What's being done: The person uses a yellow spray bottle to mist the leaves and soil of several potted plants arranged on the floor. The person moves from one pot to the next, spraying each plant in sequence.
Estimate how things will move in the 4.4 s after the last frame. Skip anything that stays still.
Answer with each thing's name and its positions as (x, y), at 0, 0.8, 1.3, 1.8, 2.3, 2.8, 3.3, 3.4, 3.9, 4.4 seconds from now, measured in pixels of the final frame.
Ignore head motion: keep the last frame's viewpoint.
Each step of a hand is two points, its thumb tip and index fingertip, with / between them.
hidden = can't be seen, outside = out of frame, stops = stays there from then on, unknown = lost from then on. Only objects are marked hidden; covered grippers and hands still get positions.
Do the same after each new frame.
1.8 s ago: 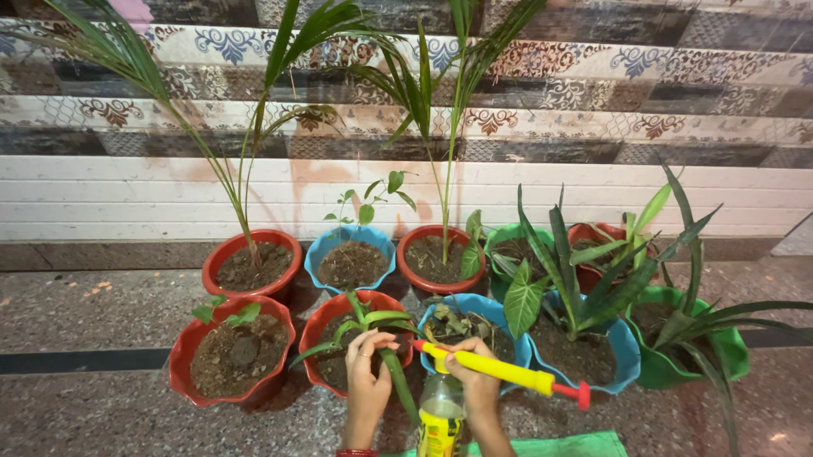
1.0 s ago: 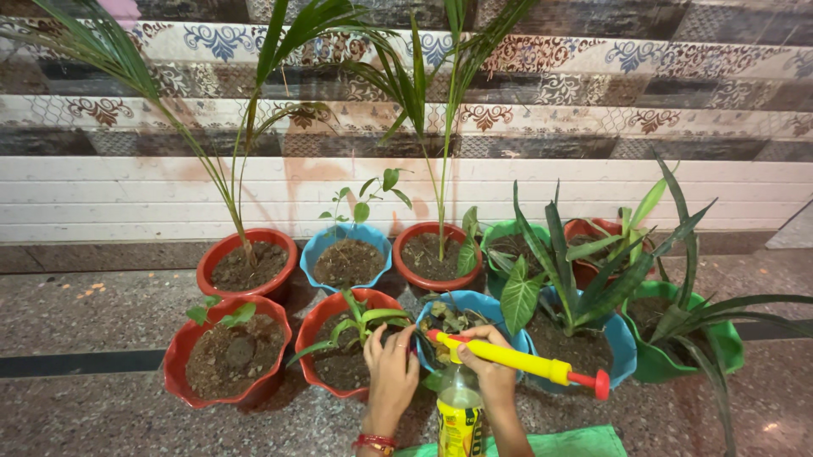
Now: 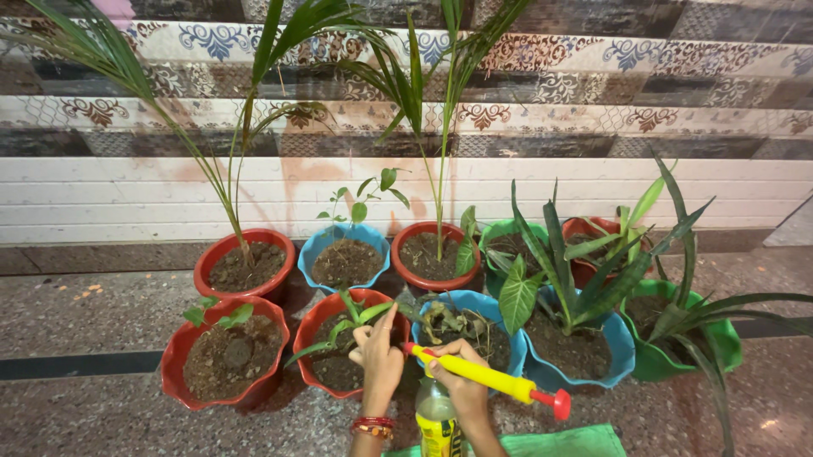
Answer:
yellow pump spray bottle: (436, 406) (424, 409) (396, 415) (418, 420) (413, 416) (429, 349) (419, 344) stops
left hand: (392, 353)/(395, 306) (350, 350)/(344, 324) (336, 356)/(323, 330) (333, 352)/(318, 328) (333, 356)/(319, 332) (338, 345)/(334, 321) (358, 338)/(351, 317) (357, 340)/(351, 319) stops
right hand: (430, 361)/(437, 355) (419, 369)/(427, 355) (378, 383)/(385, 367) (343, 398)/(352, 381) (334, 384)/(342, 368) (427, 293)/(428, 286) (401, 287)/(402, 282) stops

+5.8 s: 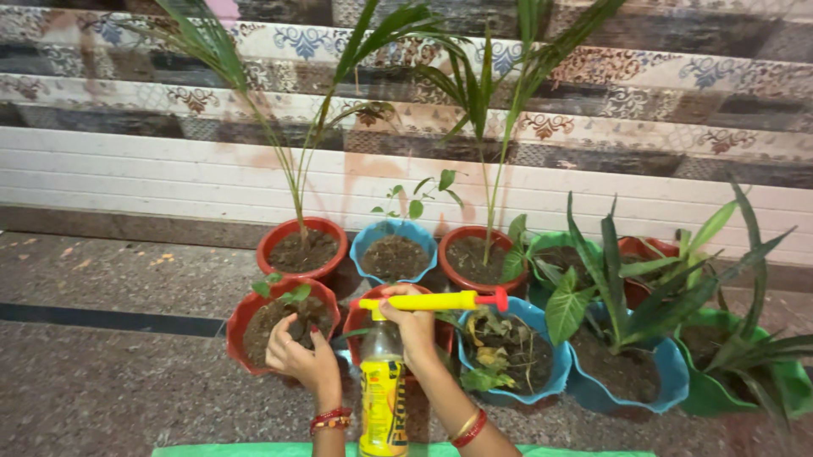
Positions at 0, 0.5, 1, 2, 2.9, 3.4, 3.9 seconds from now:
yellow pump spray bottle: (382, 362) (335, 365) (335, 365) (334, 265) (335, 270) stops
left hand: (314, 330)/(294, 318) (290, 335)/(277, 319) (295, 334)/(280, 320) (319, 285)/(315, 272) (341, 296)/(317, 272) stops
right hand: (381, 304)/(386, 296) (323, 310)/(327, 304) (325, 313)/(328, 307) (331, 215)/(334, 209) (333, 226)/(336, 225) (331, 226)/(332, 225) (336, 230)/(339, 229)

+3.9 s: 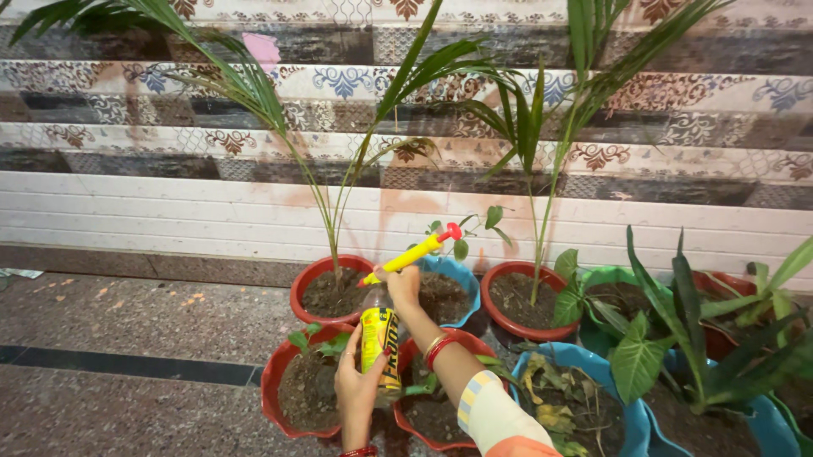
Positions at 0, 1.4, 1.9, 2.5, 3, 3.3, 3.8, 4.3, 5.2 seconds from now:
yellow pump spray bottle: (379, 320) (386, 321) (387, 321) (390, 322) (397, 325) (469, 327) (516, 323) (439, 310) (401, 296)
left hand: (385, 353)/(360, 324) (347, 294)/(342, 293) (353, 329)/(355, 317) (361, 326)/(355, 295) (369, 325)/(362, 297) (386, 317)/(381, 292) (417, 319)/(413, 295) (392, 328)/(383, 305) (362, 312)/(356, 300)
right hand: (376, 269)/(378, 268) (374, 273)/(375, 271) (379, 272)/(379, 269) (382, 272)/(381, 268) (385, 275)/(386, 271) (453, 270)/(455, 263) (482, 271)/(481, 261) (387, 280)/(387, 268) (342, 303)/(334, 287)

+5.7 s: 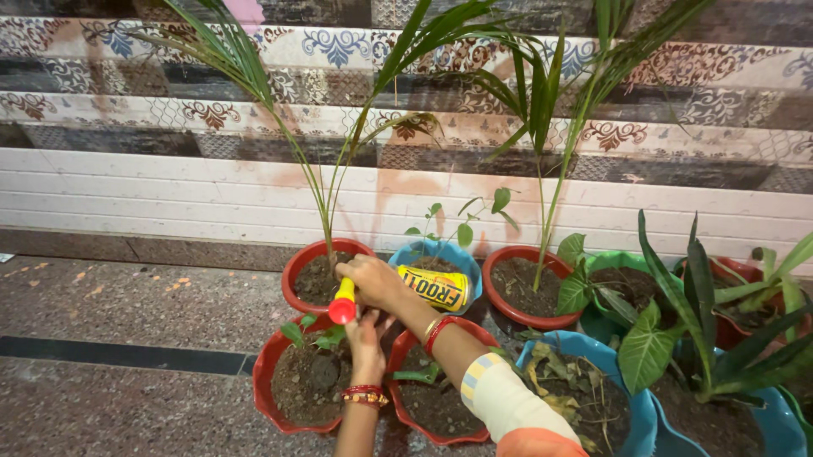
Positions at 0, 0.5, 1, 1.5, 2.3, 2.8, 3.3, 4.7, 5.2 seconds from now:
yellow pump spray bottle: (412, 282) (407, 271) (414, 285) (412, 277) (454, 271) (527, 286) (535, 286) outside outside
left hand: (376, 306)/(366, 291) (385, 325)/(362, 303) (371, 334)/(354, 320) (394, 349)/(379, 328) (401, 341)/(370, 312) (450, 315)/(436, 301) (455, 323)/(444, 306) (486, 406)/(488, 390) (500, 418)/(498, 398)
right hand: (349, 294)/(344, 278) (352, 289)/(347, 280) (354, 296)/(349, 280) (356, 295)/(345, 285) (393, 282)/(381, 271) (456, 284)/(456, 275) (462, 283)/(461, 274) (557, 418)/(568, 408) (552, 425)/(560, 409)

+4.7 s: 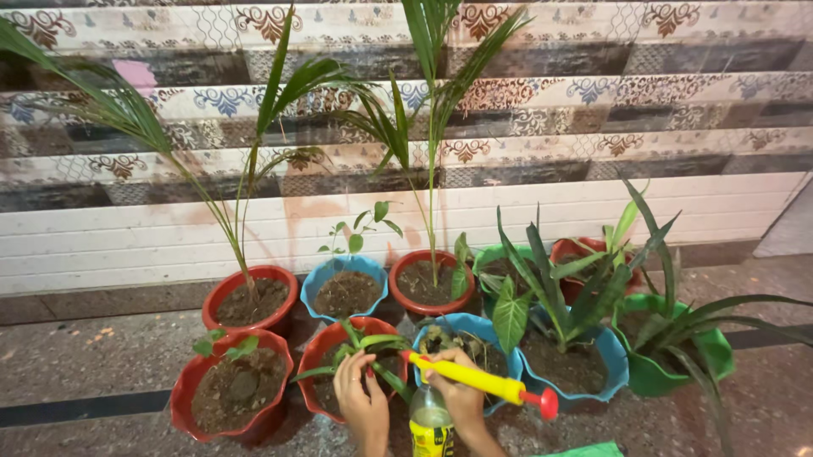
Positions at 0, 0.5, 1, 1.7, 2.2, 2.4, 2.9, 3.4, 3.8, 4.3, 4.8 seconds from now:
yellow pump spray bottle: (431, 416) (433, 422) (434, 420) (488, 403) (518, 405) (525, 404) (508, 408) (520, 408) (524, 401) (539, 408) (547, 393)
left hand: (368, 373)/(368, 359) (383, 382)/(380, 366) (383, 388)/(380, 370) (414, 374)/(413, 355) (451, 381)/(452, 363) (456, 384)/(458, 362) (463, 385)/(463, 365) (461, 388)/(463, 366) (465, 387)/(465, 363) (477, 387)/(475, 364) (474, 388)/(473, 364)
right hand: (426, 372)/(434, 362) (425, 379)/(429, 365) (429, 377)/(434, 363) (482, 353)/(486, 339) (506, 353)/(509, 336) (511, 350)/(513, 339) (490, 359)/(496, 351) (504, 353)/(510, 345) (508, 348)/(513, 336) (515, 355)/(521, 348) (543, 339)/(549, 328)

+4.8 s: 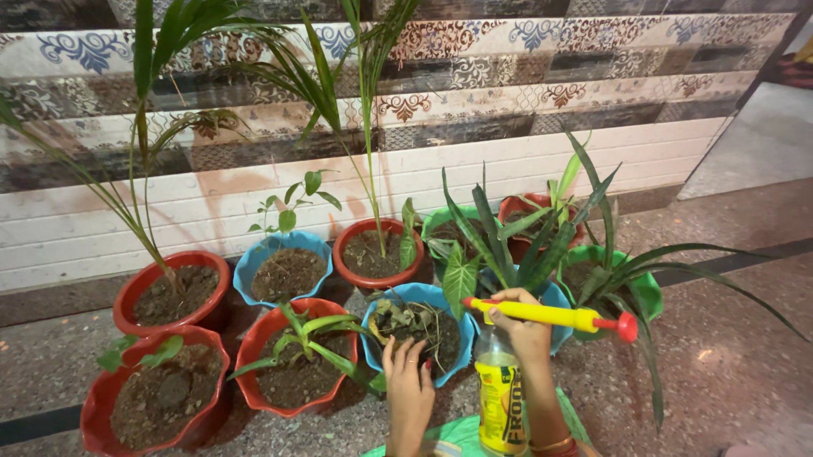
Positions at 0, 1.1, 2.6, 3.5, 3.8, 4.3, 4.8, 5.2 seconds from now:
yellow pump spray bottle: (497, 363) (538, 359) (517, 353) (512, 348) (510, 341) (490, 293) (493, 290) (510, 293)
left hand: (425, 367)/(422, 343) (504, 369)/(503, 337) (480, 350)/(482, 317) (465, 304)/(461, 288) (457, 286)/(453, 266) (433, 274)/(429, 257) (445, 284)/(440, 268) (455, 294)/(450, 279)
right hand: (490, 310)/(496, 298) (537, 302)/(543, 302) (510, 300)/(517, 292) (521, 295)/(526, 285) (511, 287)/(518, 275) (473, 240)/(482, 235) (471, 238)/(479, 231) (488, 235)/(495, 223)

